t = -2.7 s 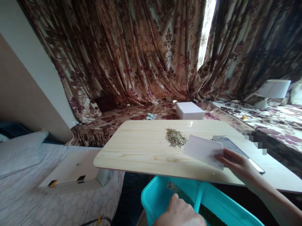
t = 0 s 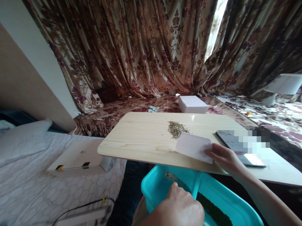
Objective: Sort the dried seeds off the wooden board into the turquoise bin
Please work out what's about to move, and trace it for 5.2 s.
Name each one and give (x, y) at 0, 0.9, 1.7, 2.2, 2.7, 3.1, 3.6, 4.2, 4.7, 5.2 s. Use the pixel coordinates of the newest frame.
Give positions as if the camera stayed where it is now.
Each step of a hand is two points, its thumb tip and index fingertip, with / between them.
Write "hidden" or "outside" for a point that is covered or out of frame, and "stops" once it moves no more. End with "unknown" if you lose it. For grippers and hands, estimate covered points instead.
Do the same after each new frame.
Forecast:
white plastic scraper card: (194, 148) (196, 151) (199, 137) (202, 139) (208, 140) (205, 140) (210, 139) (206, 141) (212, 141) (210, 146)
turquoise two-compartment bin: (194, 197) (191, 195) (167, 192) (167, 195) (165, 195) (165, 194) (164, 193) (163, 192) (163, 187) (160, 186)
left hand: outside/(192, 223) (188, 219)/(187, 221) (164, 198)/(168, 202) (158, 200)/(167, 203) (161, 202)/(167, 206) (162, 198)/(166, 202) (162, 196)/(166, 200) (162, 196)/(166, 201) (159, 195)/(164, 202) unknown
right hand: (203, 149)/(203, 150) (208, 154)/(209, 154) (206, 141)/(206, 140) (209, 145)/(211, 143) (216, 146)/(217, 145) (213, 146)/(214, 145) (218, 143)/(218, 141) (215, 145)/(216, 144) (220, 146)/(223, 146) (221, 150)/(221, 151)

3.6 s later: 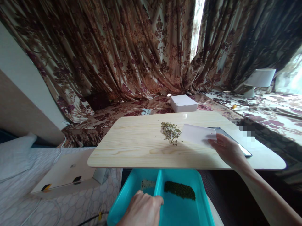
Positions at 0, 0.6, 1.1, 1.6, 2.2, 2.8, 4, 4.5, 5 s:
white plastic scraper card: (199, 136) (195, 139) (201, 138) (199, 144) (197, 144) (192, 140) (186, 158) (192, 139) (190, 140)
turquoise two-compartment bin: (159, 198) (158, 197) (158, 192) (155, 192) (151, 192) (152, 196) (152, 199) (151, 194) (151, 190)
right hand: (206, 139)/(206, 138) (203, 142)/(204, 141) (208, 142)/(211, 141) (209, 146)/(210, 147) (207, 149)/(208, 148) (199, 144)/(201, 142) (197, 157)/(194, 157) (199, 141)/(201, 141) (198, 141)/(198, 140)

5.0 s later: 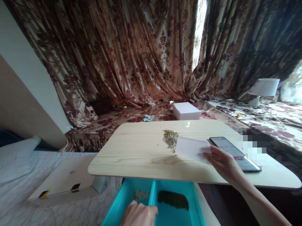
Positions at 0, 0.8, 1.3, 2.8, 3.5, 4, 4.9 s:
turquoise two-compartment bin: (153, 205) (152, 211) (153, 212) hidden (153, 208) stops
left hand: (150, 213)/(155, 220) (150, 220)/(156, 222) (149, 213)/(155, 222) unknown

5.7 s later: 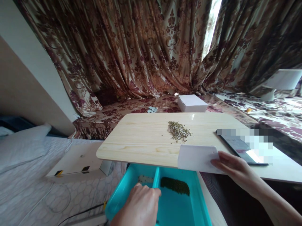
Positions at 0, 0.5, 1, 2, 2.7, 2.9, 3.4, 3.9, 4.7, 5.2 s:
white plastic scraper card: (200, 159) (188, 138) (192, 151) (207, 138) (205, 139) (201, 139) (203, 140) (203, 140) (200, 143) (201, 142)
turquoise two-compartment bin: (157, 196) (153, 194) (152, 195) (177, 200) (177, 200) (176, 200) (176, 201) stops
left hand: (151, 196)/(158, 204) (149, 193)/(156, 199) (149, 194)/(155, 201) (173, 207)/(180, 212) (173, 207)/(180, 208) (177, 210)/(180, 209) (175, 209)/(179, 209) (174, 210)/(179, 208) (170, 211)/(176, 212) (170, 211)/(176, 212)
right hand: (211, 159)/(209, 158) (195, 140)/(195, 140) (204, 151)/(205, 153) (217, 144)/(216, 142) (214, 144)/(214, 142) (212, 144)/(211, 142) (212, 144)/(212, 142) (213, 145)/(213, 143) (211, 147)/(211, 145) (209, 146)/(209, 144)

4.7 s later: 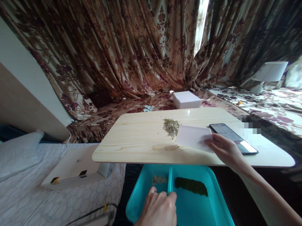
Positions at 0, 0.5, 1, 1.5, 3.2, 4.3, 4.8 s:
white plastic scraper card: (194, 138) (195, 137) (192, 137) (191, 134) hidden (190, 140) (190, 145)
turquoise two-compartment bin: (172, 196) (172, 197) (171, 195) (171, 190) (171, 192) (166, 192) (162, 191)
left hand: (168, 206)/(174, 206) (168, 205)/(174, 205) (168, 204)/(174, 205) (168, 204)/(173, 203) (167, 203)/(173, 203) (162, 200)/(168, 200) (161, 199)/(166, 198)
right hand: (204, 141)/(204, 139) (202, 140)/(202, 138) (202, 139)/(201, 138) (201, 136)/(199, 135) unknown

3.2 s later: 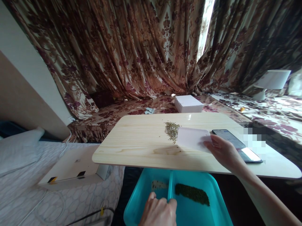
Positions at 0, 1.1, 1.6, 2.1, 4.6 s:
white plastic scraper card: hidden (193, 145) (193, 150) (209, 139) (222, 141)
turquoise two-compartment bin: (172, 200) (167, 200) (163, 198) (171, 205) (173, 197)
left hand: (169, 212)/(174, 211) (163, 208)/(169, 209) (162, 207)/(167, 206) (170, 215)/(178, 214) (177, 210)/(178, 205)

